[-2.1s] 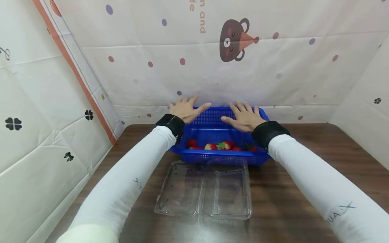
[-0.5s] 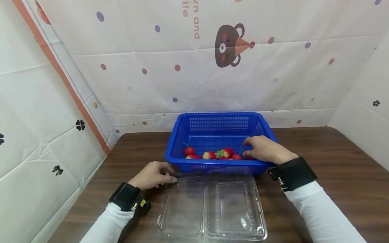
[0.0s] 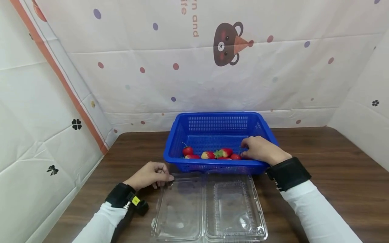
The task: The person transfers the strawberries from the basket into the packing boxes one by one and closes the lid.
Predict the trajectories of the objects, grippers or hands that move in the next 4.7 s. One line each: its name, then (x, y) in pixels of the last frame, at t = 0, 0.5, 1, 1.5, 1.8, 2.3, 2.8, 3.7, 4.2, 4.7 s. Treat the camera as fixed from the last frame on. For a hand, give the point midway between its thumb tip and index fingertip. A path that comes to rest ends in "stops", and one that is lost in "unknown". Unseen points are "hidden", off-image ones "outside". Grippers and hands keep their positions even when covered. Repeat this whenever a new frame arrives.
red strawberry with green leaves: hidden hidden hidden (247, 156) (247, 155) (247, 146) (246, 147) (243, 157) (228, 173) (220, 182)
right hand: (243, 152) (244, 155) (245, 156) (246, 155) (246, 151) (248, 140) (249, 141) (246, 151) (229, 168) (221, 178)

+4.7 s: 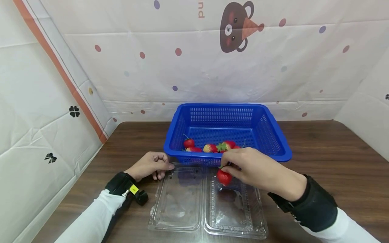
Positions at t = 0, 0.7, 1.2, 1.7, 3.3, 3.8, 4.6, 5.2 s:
red strawberry with green leaves: (224, 177) (222, 184) (222, 185) (221, 185) (219, 188) stops
right hand: (225, 173) (220, 181) (220, 181) (218, 179) (222, 170) (237, 148) (243, 145) (242, 143)

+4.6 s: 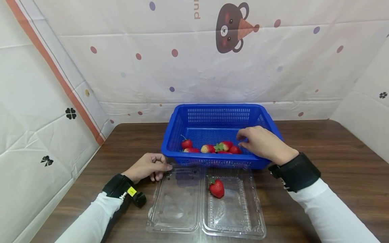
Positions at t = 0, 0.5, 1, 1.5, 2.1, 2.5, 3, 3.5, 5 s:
round red strawberry with thin stem: (235, 150) (235, 150) (235, 150) (235, 150) (237, 148) (238, 143) (239, 135) (236, 140) hidden
right hand: (240, 145) (239, 143) (239, 144) (239, 144) (240, 142) (241, 137) (247, 129) (246, 133) unknown

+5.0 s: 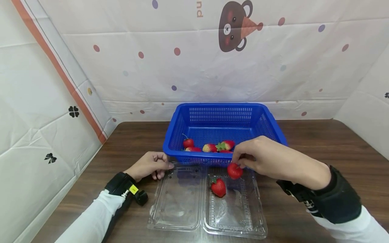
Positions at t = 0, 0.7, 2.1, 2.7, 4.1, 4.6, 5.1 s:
round red strawberry with thin stem: hidden (234, 179) (229, 188) stops

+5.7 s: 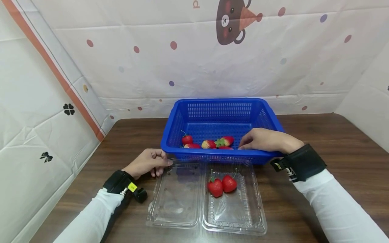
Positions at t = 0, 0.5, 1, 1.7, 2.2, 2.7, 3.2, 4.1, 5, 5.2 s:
long red strawberry with yellowish top: hidden hidden hidden (244, 148) (244, 146) (245, 146) (243, 145) (238, 142) (230, 159) (229, 167)
right hand: (242, 150) (243, 151) (245, 152) (243, 151) (247, 148) (248, 148) (245, 147) (241, 144) (233, 163) (229, 170)

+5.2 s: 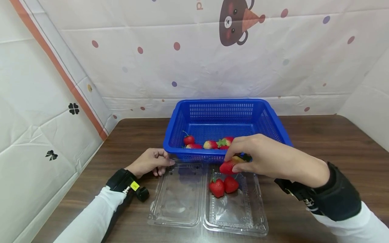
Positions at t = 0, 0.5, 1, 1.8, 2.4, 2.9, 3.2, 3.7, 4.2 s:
long red strawberry with yellowish top: (230, 167) (226, 180) (224, 188) (224, 192) stops
right hand: (230, 169) (226, 183) (223, 191) (222, 192) (226, 195) stops

